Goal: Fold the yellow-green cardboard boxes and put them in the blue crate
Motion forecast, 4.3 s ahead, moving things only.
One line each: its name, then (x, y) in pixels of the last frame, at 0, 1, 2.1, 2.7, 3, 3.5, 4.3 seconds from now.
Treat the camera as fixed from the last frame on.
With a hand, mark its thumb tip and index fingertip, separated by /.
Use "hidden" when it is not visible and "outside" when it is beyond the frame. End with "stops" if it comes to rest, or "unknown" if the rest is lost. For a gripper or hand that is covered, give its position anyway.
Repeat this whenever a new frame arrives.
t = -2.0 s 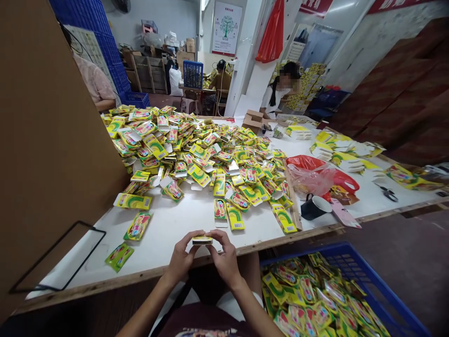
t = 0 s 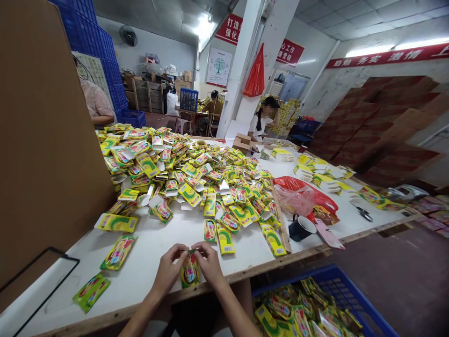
yellow-green cardboard box: (210, 230) (210, 230) (210, 230) (201, 267) (196, 261) (189, 268) (188, 270)
left hand: (189, 251)/(190, 250) (194, 264)/(191, 249) (189, 259)/(191, 258) (195, 265)/(195, 242) (193, 266)/(190, 248) (188, 265)/(191, 253) (186, 257)/(189, 254)
right hand: (195, 252)/(193, 248) (198, 257)/(197, 256) (216, 244)/(213, 235) (202, 252)/(196, 254) (205, 253)/(209, 241) (195, 254)/(192, 247) (193, 253)/(190, 252)

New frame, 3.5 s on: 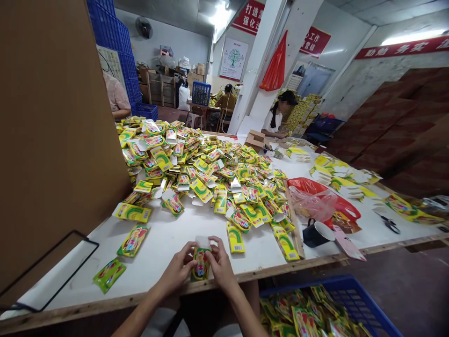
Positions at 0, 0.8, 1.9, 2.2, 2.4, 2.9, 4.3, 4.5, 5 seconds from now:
yellow-green cardboard box: (201, 263) (200, 265) (245, 264) hidden hidden hidden hidden hidden hidden
yellow-green cardboard box: (235, 238) (235, 238) (235, 238) (235, 235) (219, 237) (202, 258) (207, 257) stops
left hand: (199, 260)/(202, 248) (198, 252)/(200, 249) (196, 250)/(195, 242) (200, 252)/(200, 252) (198, 250)/(193, 240) (202, 254)/(197, 238) (214, 253)/(201, 236) (215, 253)/(203, 237) (212, 253)/(201, 237)
right hand: (206, 250)/(204, 243) (205, 249)/(201, 247) (246, 247)/(243, 249) (237, 244)/(244, 236) (217, 247)/(223, 237) (210, 257)/(210, 249) outside/(318, 336) outside/(279, 328) outside

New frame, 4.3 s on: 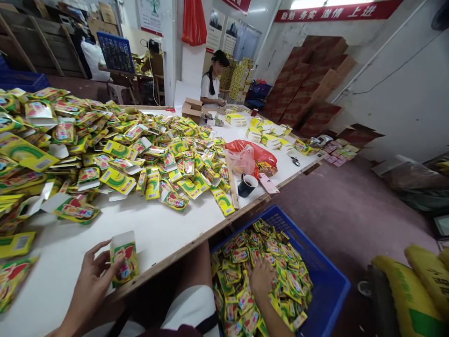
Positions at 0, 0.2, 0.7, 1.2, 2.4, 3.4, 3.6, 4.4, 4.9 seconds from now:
yellow-green cardboard box: (124, 261) (125, 261) (123, 262) (115, 268) (107, 277) (238, 233) hidden hidden hidden
yellow-green cardboard box: (117, 181) (117, 181) (117, 181) (117, 181) (117, 181) (117, 181) (117, 181) (132, 194) (124, 266)
left hand: (125, 256)/(112, 242) (126, 256)/(115, 241) (120, 257)/(112, 243) (107, 265)/(111, 257) (101, 260)/(108, 253) (102, 268)/(112, 258) (102, 268)/(112, 259) (88, 273)/(95, 260) (103, 270)/(96, 253)
right hand: (247, 269)/(253, 261) (233, 294)/(226, 272) (251, 283)/(252, 263) (155, 260)/(159, 246) (109, 254)/(106, 254) (235, 223)/(240, 217) (211, 222)/(214, 218) (113, 197)/(113, 199) (118, 251)/(121, 245)

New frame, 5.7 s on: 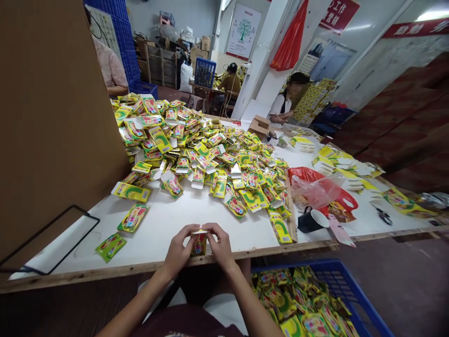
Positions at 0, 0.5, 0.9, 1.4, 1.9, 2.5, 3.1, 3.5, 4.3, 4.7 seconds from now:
yellow-green cardboard box: (199, 243) (198, 242) (231, 246) hidden hidden hidden hidden hidden hidden hidden
yellow-green cardboard box: (172, 183) (172, 183) (172, 183) (193, 211) (199, 237) (194, 243) (193, 242) (193, 242) hidden hidden
yellow-green cardboard box: (142, 168) (142, 168) (142, 168) (142, 168) (142, 168) (142, 168) (142, 168) (142, 168) (143, 170) (196, 231)
left hand: (197, 237)/(200, 231) (198, 231)/(201, 230) (187, 213)/(181, 204) (185, 216)/(180, 208) (195, 235)/(194, 224) (193, 230)/(194, 226) (194, 226)/(194, 224) (193, 224)/(193, 226) (155, 177)/(158, 175) (200, 236)/(201, 230)
right hand: (207, 234)/(203, 230) (205, 229)/(202, 230) (242, 240)/(239, 237) (250, 250)/(246, 247) (208, 234)/(208, 226) (200, 226)/(199, 224) (198, 225)/(198, 225) (199, 225)/(199, 228) unknown

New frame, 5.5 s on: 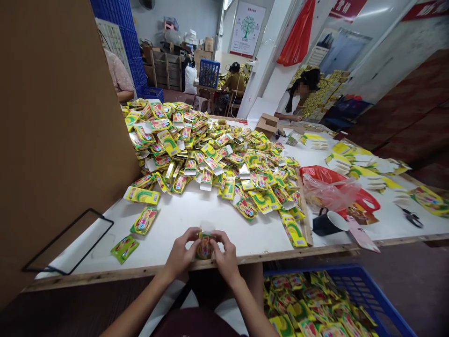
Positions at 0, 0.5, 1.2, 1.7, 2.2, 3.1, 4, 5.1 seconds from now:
yellow-green cardboard box: (229, 186) (229, 186) (229, 186) (229, 186) (230, 221) (212, 243) (207, 245) hidden
yellow-green cardboard box: hidden hidden hidden hidden (223, 192) (223, 192) (223, 192) (224, 205)
left hand: (199, 241)/(202, 233) (198, 236)/(202, 229) (202, 231)/(205, 230) (202, 235)/(203, 230) (203, 237)/(199, 228) (209, 241)/(211, 228) (207, 227)/(209, 226) (225, 200)/(222, 193)
right hand: (214, 240)/(211, 236) (211, 230)/(210, 224) (210, 229)/(207, 231) (278, 242)/(277, 244) (234, 221)/(238, 212) (219, 235)/(217, 227) (213, 225)/(210, 226) (250, 254)/(247, 255)

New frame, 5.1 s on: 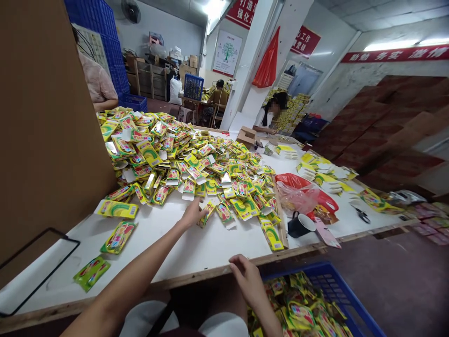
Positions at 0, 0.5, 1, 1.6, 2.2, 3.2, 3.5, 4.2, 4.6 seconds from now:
yellow-green cardboard box: (206, 214) (188, 251) (182, 258) (181, 260) (285, 270) hidden hidden hidden hidden
yellow-green cardboard box: (224, 213) (224, 213) (224, 213) (224, 213) (211, 242) (198, 256) (194, 258) (192, 257) (193, 261)
left hand: (207, 210)/(205, 203) (184, 249)/(186, 232) (182, 247)/(185, 239) (182, 241)/(185, 241) (208, 244)/(208, 228) (194, 253)/(198, 248) (192, 243)/(194, 239) (192, 240)/(193, 240) (191, 246)/(194, 247)
right hand: (230, 262)/(228, 264) (199, 244)/(199, 234) (191, 240)/(188, 239) (187, 240)/(184, 242) (281, 269)/(279, 269) (208, 249)/(201, 246) (201, 241)/(198, 237) (197, 235)/(196, 240) (196, 244)/(195, 244)

